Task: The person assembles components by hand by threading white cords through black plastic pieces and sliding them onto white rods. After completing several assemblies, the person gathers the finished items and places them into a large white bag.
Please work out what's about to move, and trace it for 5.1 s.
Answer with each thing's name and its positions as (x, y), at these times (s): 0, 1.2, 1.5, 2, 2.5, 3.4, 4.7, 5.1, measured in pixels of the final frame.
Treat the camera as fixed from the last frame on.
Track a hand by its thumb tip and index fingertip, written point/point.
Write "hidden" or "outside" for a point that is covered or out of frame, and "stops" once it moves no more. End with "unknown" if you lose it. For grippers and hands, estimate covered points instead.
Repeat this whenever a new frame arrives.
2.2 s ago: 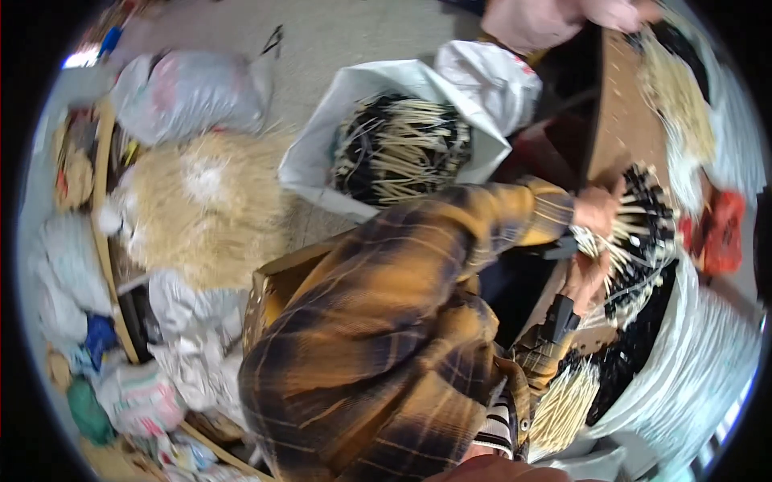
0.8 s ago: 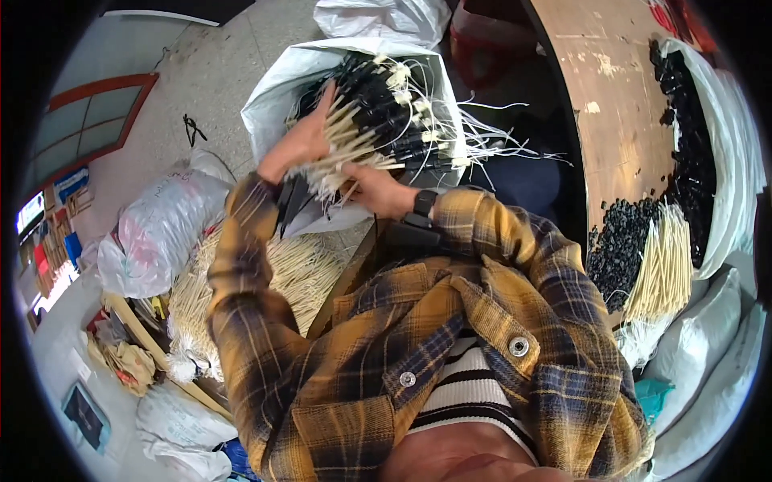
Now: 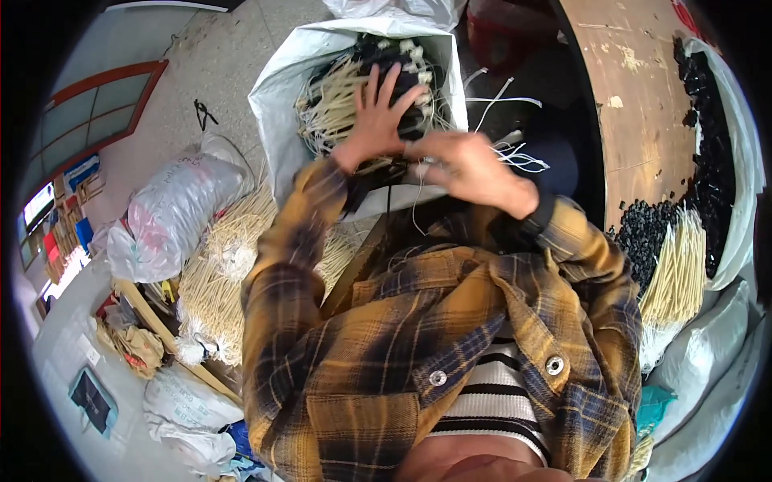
bundle of finished rod assemblies: (380, 102) (376, 105) (388, 104) (388, 117) (385, 107) (385, 105) (368, 125) (419, 133)
large white woven bag with blue print: (359, 114) (359, 114) (364, 114) (369, 128) (372, 122) (371, 116) (344, 110) (364, 105)
left hand: (411, 136)/(427, 87) (386, 159)/(384, 155) (387, 77)/(361, 40) (376, 81)/(372, 57) (370, 66)/(367, 43) (400, 90)/(398, 45) (380, 92)/(383, 43) (404, 51)/(420, 34)
right hand: (423, 170)/(415, 147) (432, 163)/(459, 157) (439, 149)/(465, 164) (459, 132)/(480, 138) (440, 20)/(447, 18) (447, 159)/(458, 169) (416, 158)/(432, 165) (496, 190)/(510, 192)

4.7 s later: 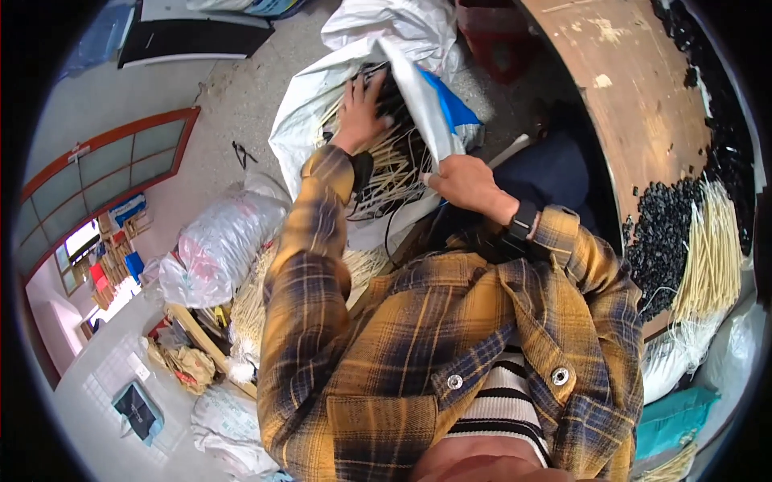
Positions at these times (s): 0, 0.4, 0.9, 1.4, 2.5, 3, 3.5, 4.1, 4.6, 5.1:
bundle of finished rod assemblies: (384, 151) (414, 153) (414, 153) (414, 153) hidden hidden hidden hidden hidden hidden
large white woven bag with blue print: (368, 139) (387, 133) (461, 112) stops
left hand: (396, 118)/(389, 73) (401, 79)/(412, 61) (648, 142)/(670, 135) unknown
right hand: (430, 176)/(448, 180) (497, 196)/(515, 197) (662, 347)/(651, 345) (692, 416)/(685, 415) (640, 480)/(645, 474) (681, 322)/(677, 318) (721, 323)/(721, 317) (712, 303)/(702, 299) (695, 302)/(691, 299) (679, 305)/(687, 302)

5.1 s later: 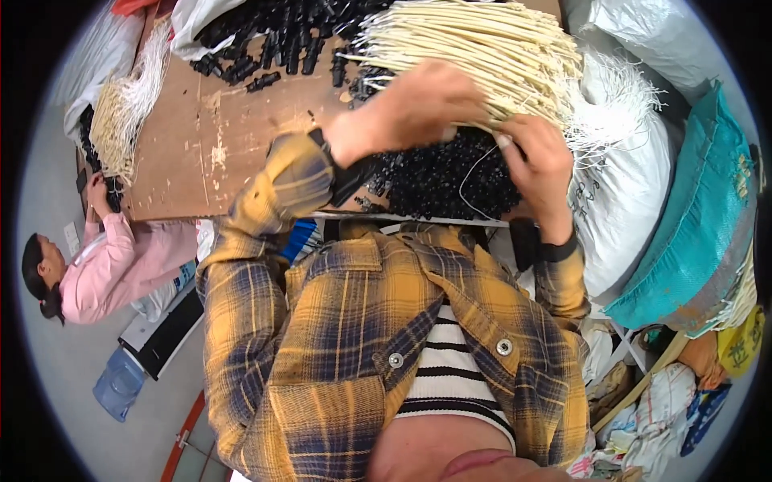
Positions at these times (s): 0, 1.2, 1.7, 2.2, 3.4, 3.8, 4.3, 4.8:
cream rod with white cord: hidden (434, 115) (417, 108) (434, 128) (329, 151) (334, 153) (331, 164) (379, 154)
black plastic tube piece: hidden (332, 61) (354, 102) (384, 127) (377, 132) (377, 138) (377, 149) (416, 143)
left hand: (441, 121)/(487, 115) (334, 86)/(337, 66) (359, 117)/(358, 93) (385, 133)/(405, 122) (355, 144)/(373, 123) (367, 151)/(383, 126) (372, 154)/(373, 147) (322, 106)/(324, 94)
right hand: (504, 139)/(505, 124) (458, 112)/(453, 94) (449, 132)/(440, 114) (451, 132)/(442, 101) (402, 136)/(399, 129) (396, 143)/(393, 132) (384, 154)/(377, 142) (427, 138)/(421, 134)

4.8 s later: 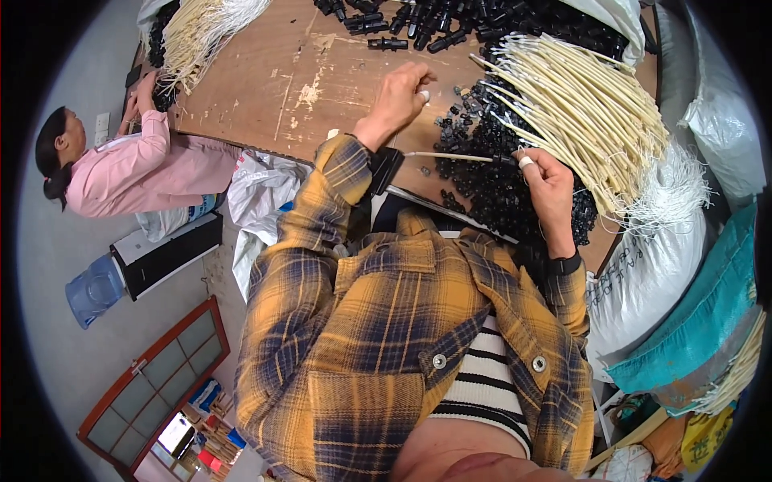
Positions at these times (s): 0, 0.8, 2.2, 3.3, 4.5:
cream rod with white cord: (468, 158) (452, 132) (444, 137) (313, 117) (313, 117)
black plastic tube piece: (507, 161) (497, 134) (491, 143) (324, 88) (324, 88)
cream rod with white cord: hidden hidden hidden (556, 150) (412, 121)
black plastic tube piece: hidden hidden hidden (395, 43) (431, 107)
left hand: (432, 91)/(438, 81) (502, 142)/(519, 116) (488, 149)/(503, 134) (396, 52)/(401, 31) (433, 117)/(435, 110)
right hand: (522, 161)/(516, 155) (514, 141)/(504, 134) (521, 166)/(516, 146) (575, 163)/(579, 153) (559, 177)/(558, 171)

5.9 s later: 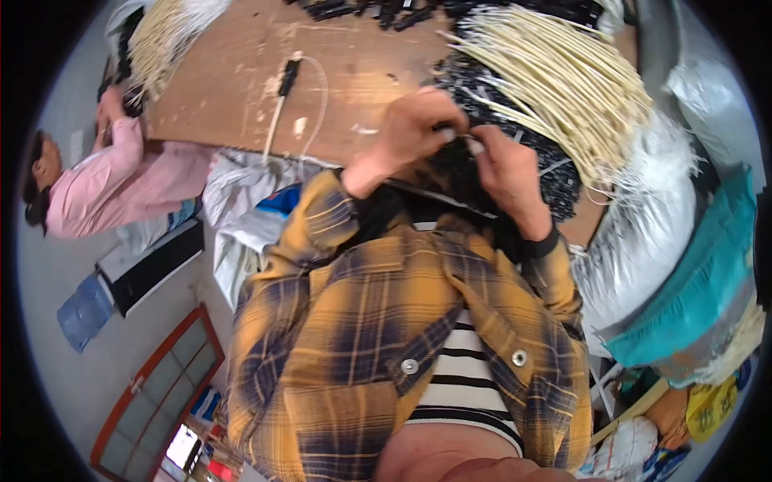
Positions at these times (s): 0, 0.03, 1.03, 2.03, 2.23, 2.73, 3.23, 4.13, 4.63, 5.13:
cream rod with white cord: (420, 131) (418, 136) (431, 148) (416, 129) (408, 127) (425, 132) (425, 146) (427, 139) (398, 125) (409, 136)
black plastic tube piece: (454, 130) (453, 134) (468, 146) (457, 122) (443, 112) (457, 121) (474, 148) (460, 121) (444, 121) (458, 137)
left hand: (448, 134)/(461, 123) (446, 136)/(457, 126) (396, 79)/(408, 71) (462, 125)/(472, 112) (455, 119)/(459, 107) (454, 135)/(469, 113) (464, 150)/(487, 126) (465, 135)/(471, 125) (431, 125)/(451, 110) (446, 143)/(470, 122)
right hand: (473, 144)/(472, 131) (470, 144)/(469, 132) (480, 138)/(473, 140) (475, 127)/(469, 124) (469, 133)/(466, 128) (540, 130)/(530, 117) (503, 134)/(528, 94) (464, 152)/(477, 137) (489, 137)/(488, 129) (476, 146)/(474, 135)

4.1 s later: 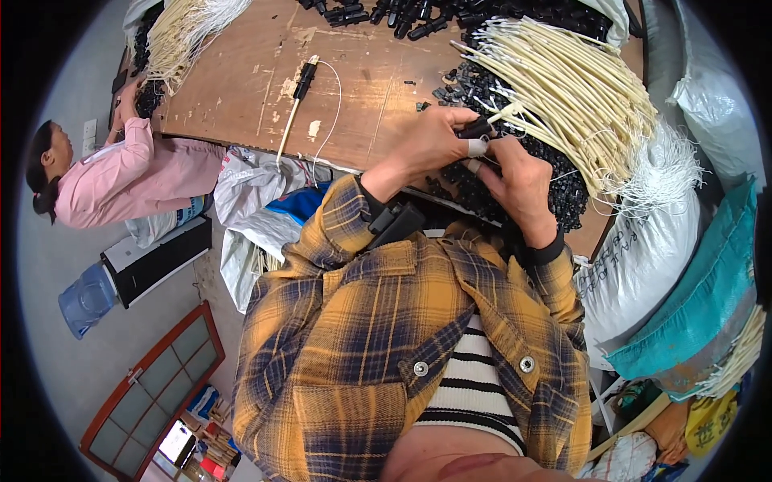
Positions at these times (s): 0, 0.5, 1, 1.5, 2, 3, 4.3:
cream rod with white cord: (442, 145) (414, 129) (424, 140) (412, 162) (445, 155) (437, 133) (432, 141)
black plastic tube piece: (474, 129) (459, 128) (471, 145) (465, 162) (486, 156) (489, 145) (482, 141)
left hand: (479, 143)/(484, 134) (446, 132)/(467, 118) (459, 150)/(484, 131) (461, 154)/(471, 149) (385, 104)/(389, 80) (497, 158)/(518, 149) (475, 151)/(492, 134)
right hand: (477, 159)/(489, 145) (501, 146)/(501, 138) (488, 154)/(487, 143) (480, 162)/(478, 151) (500, 152)/(495, 151) (498, 142)/(485, 139) (515, 157)/(505, 134)

